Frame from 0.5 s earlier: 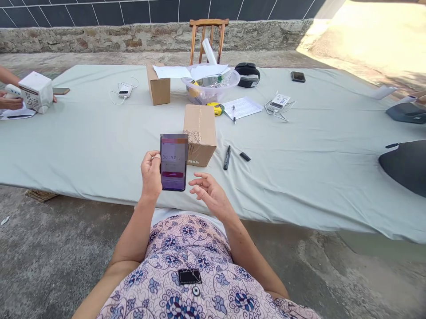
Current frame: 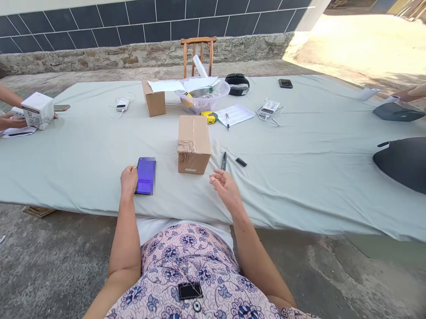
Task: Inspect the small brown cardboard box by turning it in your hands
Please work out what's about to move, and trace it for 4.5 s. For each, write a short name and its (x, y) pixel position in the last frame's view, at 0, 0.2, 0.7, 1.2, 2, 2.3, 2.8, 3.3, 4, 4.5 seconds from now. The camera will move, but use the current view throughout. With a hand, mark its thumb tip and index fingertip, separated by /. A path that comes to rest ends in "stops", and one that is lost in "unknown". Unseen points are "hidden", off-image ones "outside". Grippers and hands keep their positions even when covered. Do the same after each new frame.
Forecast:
small brown cardboard box with scribbles: (194, 144) (194, 144) (197, 147) (216, 163) (207, 164) (206, 169) (204, 171) (201, 169) (204, 179) (204, 177)
left hand: (135, 169)/(139, 171) (143, 162)/(143, 155) (184, 159)/(186, 146) (178, 165)/(175, 159) (179, 164)/(173, 156) (178, 162)/(173, 156) (186, 167)/(172, 159) (190, 169)/(172, 159) (175, 164)/(164, 154) (205, 189)/(182, 156)
right hand: (211, 177)/(212, 171) (206, 176)/(209, 167) (204, 175)/(213, 161) (230, 168)/(244, 146) (224, 156)/(224, 137) (220, 163)/(220, 151) (212, 167)/(212, 158) (200, 171)/(200, 170) (214, 174)/(207, 171) (208, 174)/(203, 172)

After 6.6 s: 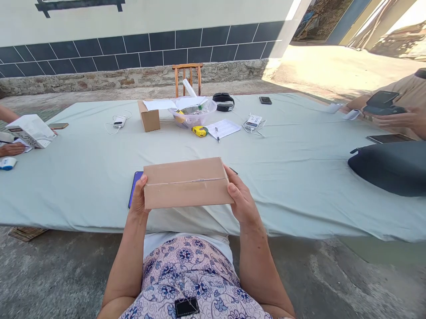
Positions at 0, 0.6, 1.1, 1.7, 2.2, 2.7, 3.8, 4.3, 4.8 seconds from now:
small brown cardboard box with scribbles: (188, 183) (190, 180) (192, 181) (193, 184) (191, 189) (181, 182) (198, 178) (200, 178) (195, 177)
left hand: (147, 173)/(157, 170) (144, 168)/(160, 169) (142, 172)/(151, 158) (150, 183)/(150, 158) (151, 182)/(154, 163) (133, 170)/(146, 168) unknown
right hand: (227, 181)/(217, 162) (238, 184)/(219, 162) (246, 179)/(218, 166) (246, 174)/(219, 167) (240, 176)/(215, 170) (223, 183)/(211, 172) (254, 174)/(224, 172) (256, 175)/(226, 172) (237, 175)/(222, 172)

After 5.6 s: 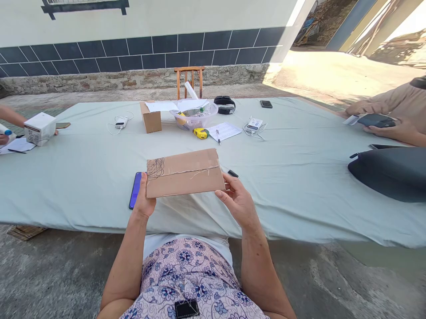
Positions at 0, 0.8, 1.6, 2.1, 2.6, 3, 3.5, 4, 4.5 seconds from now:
small brown cardboard box with scribbles: (184, 174) (194, 168) (188, 166) (195, 170) (190, 174) (190, 174) (185, 175) (191, 179) (190, 179)
left hand: (142, 170)/(156, 167) (179, 182)/(164, 166) (174, 180)/(151, 163) (178, 187)/(162, 165) (179, 183)/(155, 178) (171, 180)/(153, 178) (162, 178)/(145, 176) (165, 180)/(148, 176) (170, 180)/(151, 166)
right hand: (215, 188)/(215, 171) (206, 181)/(224, 169) (219, 178)/(220, 174) (216, 177)/(225, 171) (201, 182)/(220, 178) (211, 180)/(219, 180) (222, 182)/(218, 179) (232, 193)/(228, 162) (227, 194)/(221, 164)

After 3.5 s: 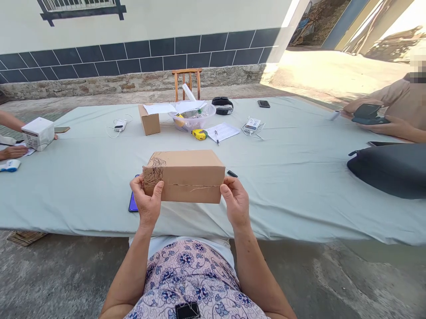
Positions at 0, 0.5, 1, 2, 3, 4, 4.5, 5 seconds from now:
small brown cardboard box with scribbles: (184, 176) (190, 180) (189, 181) (197, 181) (179, 176) (174, 170) (186, 173) (192, 183)
left hand: (161, 180)/(144, 178) (164, 182)/(147, 178) (170, 182)/(150, 169) (173, 182)/(163, 170) (150, 174)/(161, 172) (137, 174)/(147, 169) (146, 176)/(158, 171) (138, 175)/(152, 168)
right hand: (221, 183)/(217, 180) (231, 194)/(227, 163) (226, 195)/(220, 165) (227, 182)/(230, 170) (196, 196)/(204, 171) (210, 186)/(208, 176) (226, 188)/(221, 176) (235, 181)/(228, 171)

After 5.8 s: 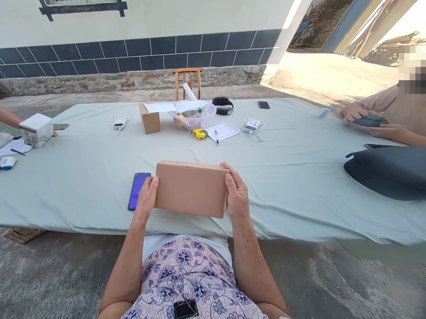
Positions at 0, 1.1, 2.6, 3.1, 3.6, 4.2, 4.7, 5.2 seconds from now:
small brown cardboard box with scribbles: (191, 188) (188, 188) (177, 180) (188, 192) (190, 202) (190, 198) (187, 197) (184, 197)
left hand: (156, 176)/(160, 185) (173, 187)/(159, 166) (155, 183)/(144, 169) (156, 189)/(158, 174) (162, 184)/(161, 169) (164, 178)/(159, 167) (180, 185)/(180, 175) (178, 186)/(177, 180)
right hand: (225, 173)/(220, 164) (205, 183)/(218, 162) unknown

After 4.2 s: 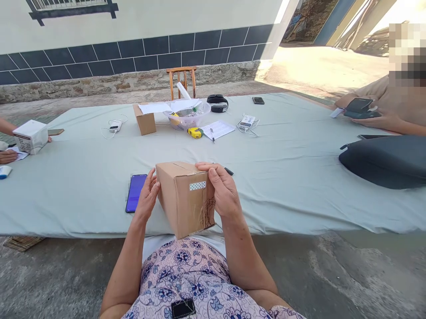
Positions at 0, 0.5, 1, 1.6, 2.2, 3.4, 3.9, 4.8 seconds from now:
small brown cardboard box with scribbles: (186, 198) (182, 197) (179, 197) (177, 193) (174, 191) (179, 189) (180, 188) (177, 195)
left hand: (160, 179)/(155, 169) (175, 185)/(175, 176) (173, 186)/(173, 180) (175, 186)/(168, 182) (168, 184)/(164, 181) (183, 197)/(175, 178) (183, 198)/(176, 179) (157, 198)/(154, 184)
right hand: (211, 166)/(199, 170) (192, 178)/(193, 180) (186, 181)/(190, 184) (183, 183)/(184, 186) (190, 181)/(182, 185) (175, 188)/(186, 189) (178, 186)/(183, 188) (191, 175)/(204, 152)

